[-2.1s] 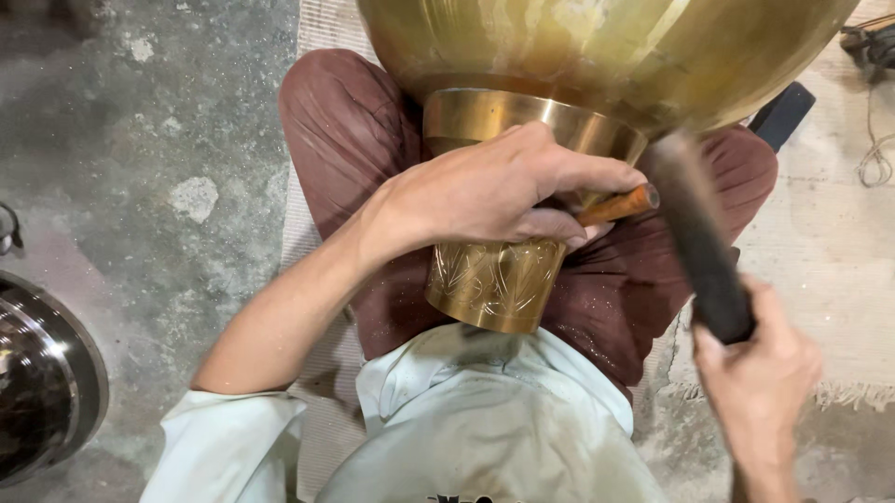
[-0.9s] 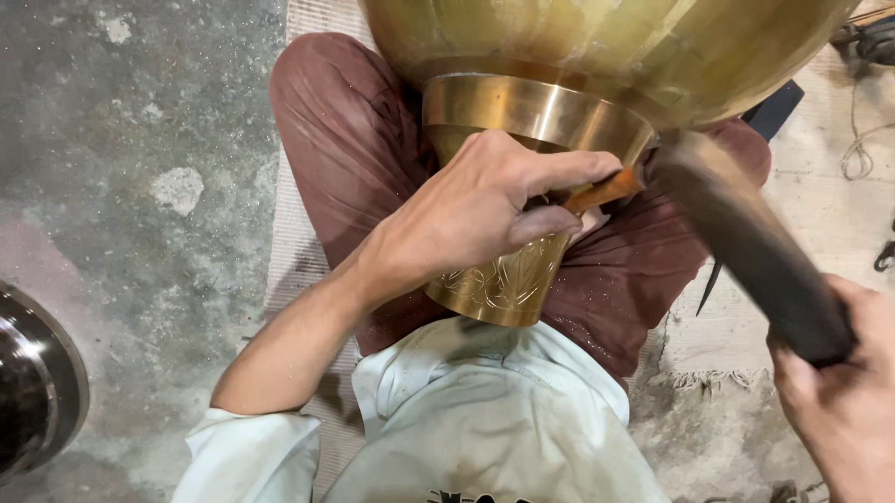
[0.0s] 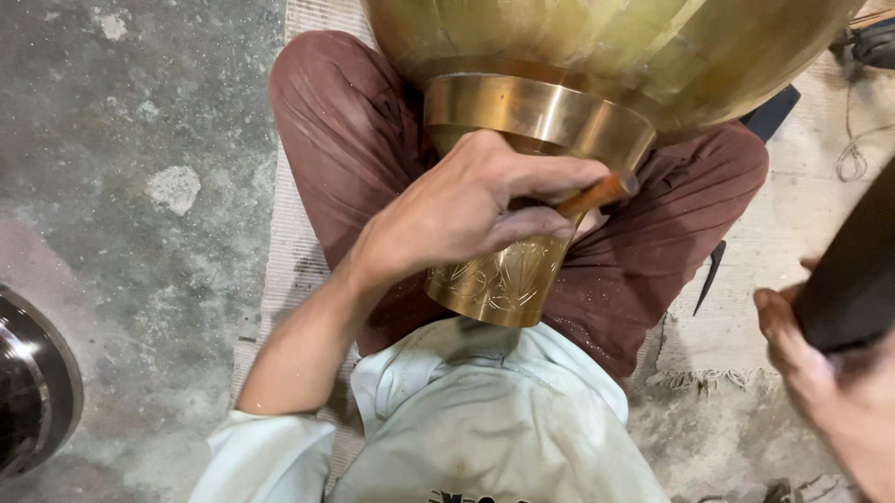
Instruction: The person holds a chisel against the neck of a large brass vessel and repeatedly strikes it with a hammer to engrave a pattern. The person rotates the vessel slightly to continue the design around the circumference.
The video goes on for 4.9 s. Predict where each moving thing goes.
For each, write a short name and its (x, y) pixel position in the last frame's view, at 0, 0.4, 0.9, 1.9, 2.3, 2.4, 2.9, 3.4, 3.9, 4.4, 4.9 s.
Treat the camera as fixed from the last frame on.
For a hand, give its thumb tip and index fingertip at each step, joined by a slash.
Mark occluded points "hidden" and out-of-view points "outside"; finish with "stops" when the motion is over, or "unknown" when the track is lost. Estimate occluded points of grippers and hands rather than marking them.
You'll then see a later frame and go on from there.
orange-handled chisel: (594, 194) (540, 171) (612, 256) (554, 197) (551, 199) (533, 193) (513, 200) (543, 211) (489, 224) (530, 220) (483, 238)
dark wooden bar mallet: (856, 272) (836, 117) (819, 311) hidden hidden hidden hidden hidden hidden hidden hidden
left hand: (573, 237)/(614, 173) (548, 212)/(529, 145) (574, 274)/(640, 241) (552, 233)/(554, 174) (549, 237)/(554, 177) (541, 231)/(530, 171) (535, 232)/(508, 189) (542, 248)/(546, 203) (522, 238)/(496, 226) (535, 251)/(521, 210) (518, 251)/(497, 249)
right hand: (763, 310)/(795, 266) (785, 233)/(806, 197) (735, 312)/(753, 308) unknown

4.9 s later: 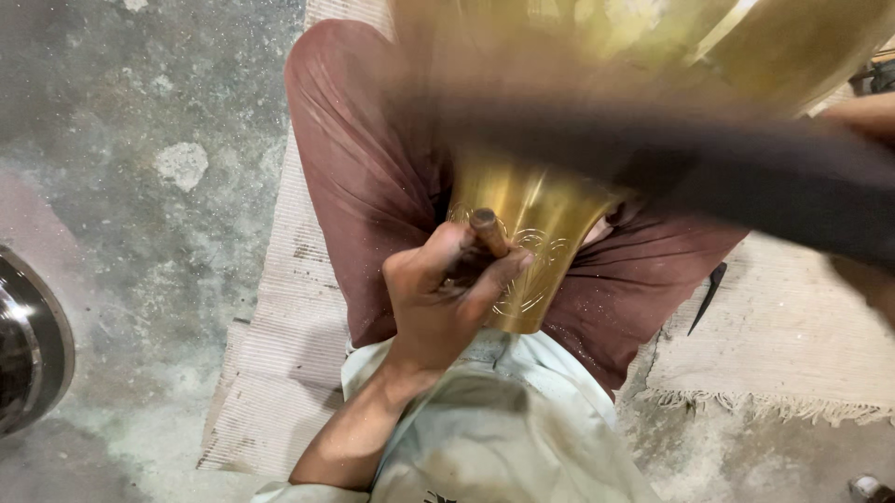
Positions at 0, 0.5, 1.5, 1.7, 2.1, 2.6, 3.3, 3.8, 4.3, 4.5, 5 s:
orange-handled chisel: (491, 235) (546, 241) (520, 257) (516, 260) (525, 256) (531, 265) (520, 269) (398, 167) (511, 217) (522, 213) (545, 221)
dark wooden bar mallet: hidden hidden hidden hidden hidden hidden (677, 296) (735, 257) (731, 316) (694, 276) (705, 215)
large brass vessel: (587, 56) (587, 56) (587, 56) (587, 56) (587, 56) (587, 56) (587, 56) (587, 94) (612, 106) (621, 107) (616, 113)
left hand: (525, 251)/(504, 247) (540, 271)/(540, 232) (531, 282)/(524, 252) (531, 282)/(513, 262) (532, 284)/(518, 262) (532, 294)/(528, 262) (498, 284)/(513, 255) (435, 189)/(418, 166) (533, 241)/(522, 197) (547, 238)/(534, 194) (558, 245)/(549, 201)

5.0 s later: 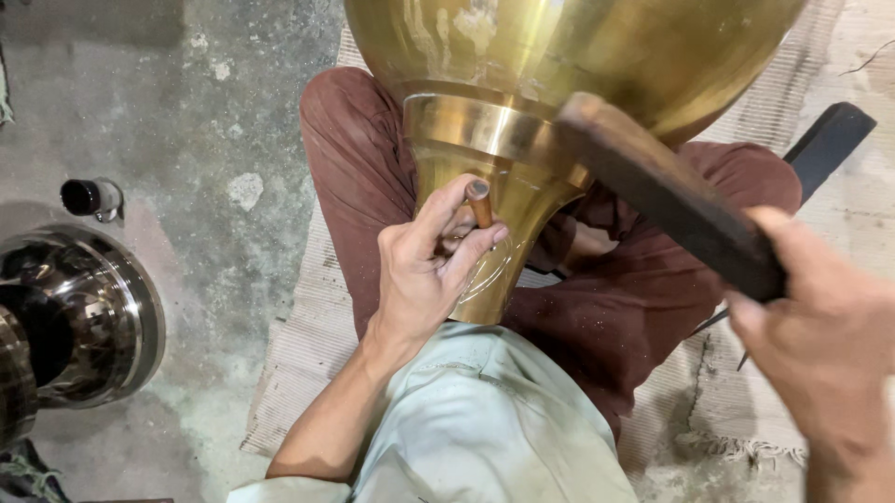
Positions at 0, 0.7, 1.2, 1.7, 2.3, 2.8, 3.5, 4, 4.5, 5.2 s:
orange-handled chisel: (481, 207) (524, 214) (567, 256) (519, 157) (453, 188) (493, 213) (513, 220) (516, 216) (513, 227) (507, 234)
dark wooden bar mallet: (671, 198) (665, 234) (697, 318) (706, 325) (681, 229) (667, 227) (666, 221) (716, 204) (757, 232) (661, 244)
left hand: (501, 231)/(479, 186) (526, 243)/(530, 181) (539, 278)/(594, 242) (532, 211)/(547, 150) (479, 218)/(464, 165) (503, 243)/(494, 186) (515, 251)/(513, 194) (518, 251)/(517, 193) (514, 260)/(510, 206) (506, 254)/(497, 207)
right hand: (727, 265)/(746, 218) (757, 294)/(759, 251) (661, 359)/(682, 341) (651, 369)/(680, 357) (692, 298)/(721, 253) (682, 295)/(704, 245) (724, 285)/(737, 231) (742, 270)/(755, 221) (747, 280)/(753, 226) (758, 299)/(751, 235)

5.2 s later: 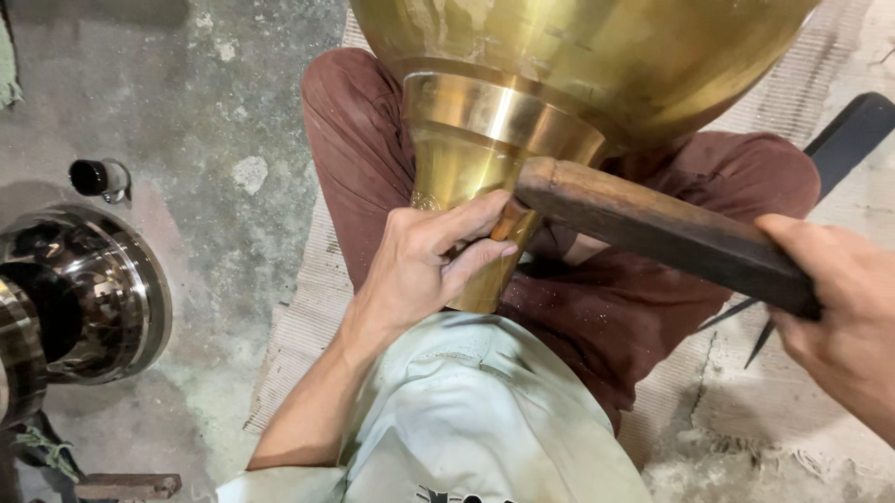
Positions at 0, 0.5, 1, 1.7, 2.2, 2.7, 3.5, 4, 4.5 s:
orange-handled chisel: (508, 221) (473, 211) (468, 235) (518, 216) (555, 201) (584, 229) (575, 234) (557, 182) (554, 185)
dark wooden bar mallet: (668, 235) (691, 191) (667, 226) (668, 242) (829, 192) (752, 299) (687, 322) (698, 309) (800, 239)
left hand: (506, 241)/(498, 193) (494, 227)/(473, 183) (496, 234)/(478, 217) (501, 240)/(483, 228) (541, 236)/(558, 171) (554, 258)/(611, 205) (546, 261)/(606, 212) (549, 227)/(585, 163) (539, 222)/(571, 152)
right hand: (768, 293)/(764, 227) (777, 246)/(778, 183) (806, 254)/(781, 195) (783, 285)/(775, 211) (724, 299)/(777, 264) (651, 347)/(680, 326) (655, 370)/(682, 345) (664, 364)/(688, 346) (694, 312)/(725, 297)

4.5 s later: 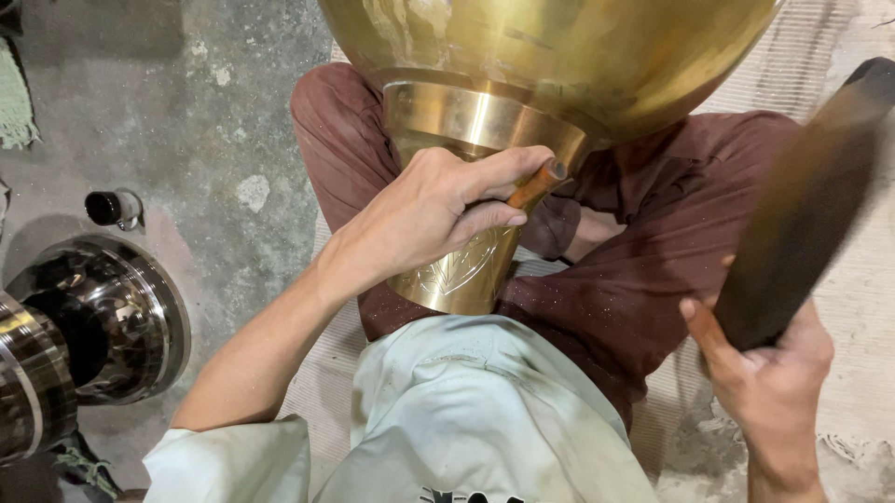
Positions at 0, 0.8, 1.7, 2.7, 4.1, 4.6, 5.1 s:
orange-handled chisel: (534, 186) (448, 197) (463, 196) (459, 221) (510, 204) (555, 221) (538, 209)
dark wooden bar mallet: (797, 221) (723, 197) (634, 142) (633, 208) (673, 183) (684, 280) (735, 242)
left hand: (523, 223)/(548, 151) (478, 203)/(448, 168) (476, 215)/(456, 215) (486, 219)/(465, 200) (510, 231)/(507, 200) (533, 243)/(556, 210) (527, 242)/(534, 203)
right hand: (693, 302)/(724, 286) (734, 268)/(762, 222) (776, 219)/(747, 145) (781, 232)/(737, 173) (742, 277)/(728, 211) (670, 327)/(693, 309) (705, 315)/(719, 269)

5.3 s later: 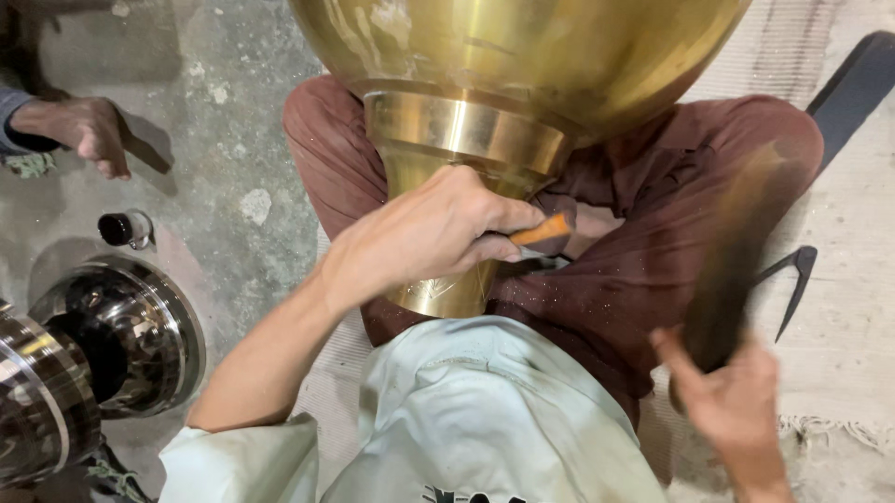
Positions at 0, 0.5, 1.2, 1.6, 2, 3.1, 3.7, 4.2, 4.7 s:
orange-handled chisel: (540, 231) (545, 245) (521, 228) (531, 235) (542, 273) (530, 270) (528, 289) (441, 227) (468, 230)
dark wooden bar mallet: (730, 272) (631, 318) (638, 283) (739, 318) (626, 330) (640, 339) (661, 384) (709, 254) (691, 224)
left hand: (521, 263)/(545, 225) (516, 265)/(539, 236) (507, 262)/(524, 219) (511, 266)/(551, 216) (509, 282)/(566, 263) (501, 287)/(549, 261) (494, 296)/(542, 279) (456, 257)/(436, 199) (467, 260)/(461, 209)
right hand: (664, 343)/(695, 306) (642, 373)/(662, 345) (666, 338)/(689, 308) (648, 375)/(679, 353) (635, 373)/(656, 356) (637, 376)/(660, 355) (633, 395)/(662, 374) (661, 328)/(697, 321) (700, 297)/(709, 260)

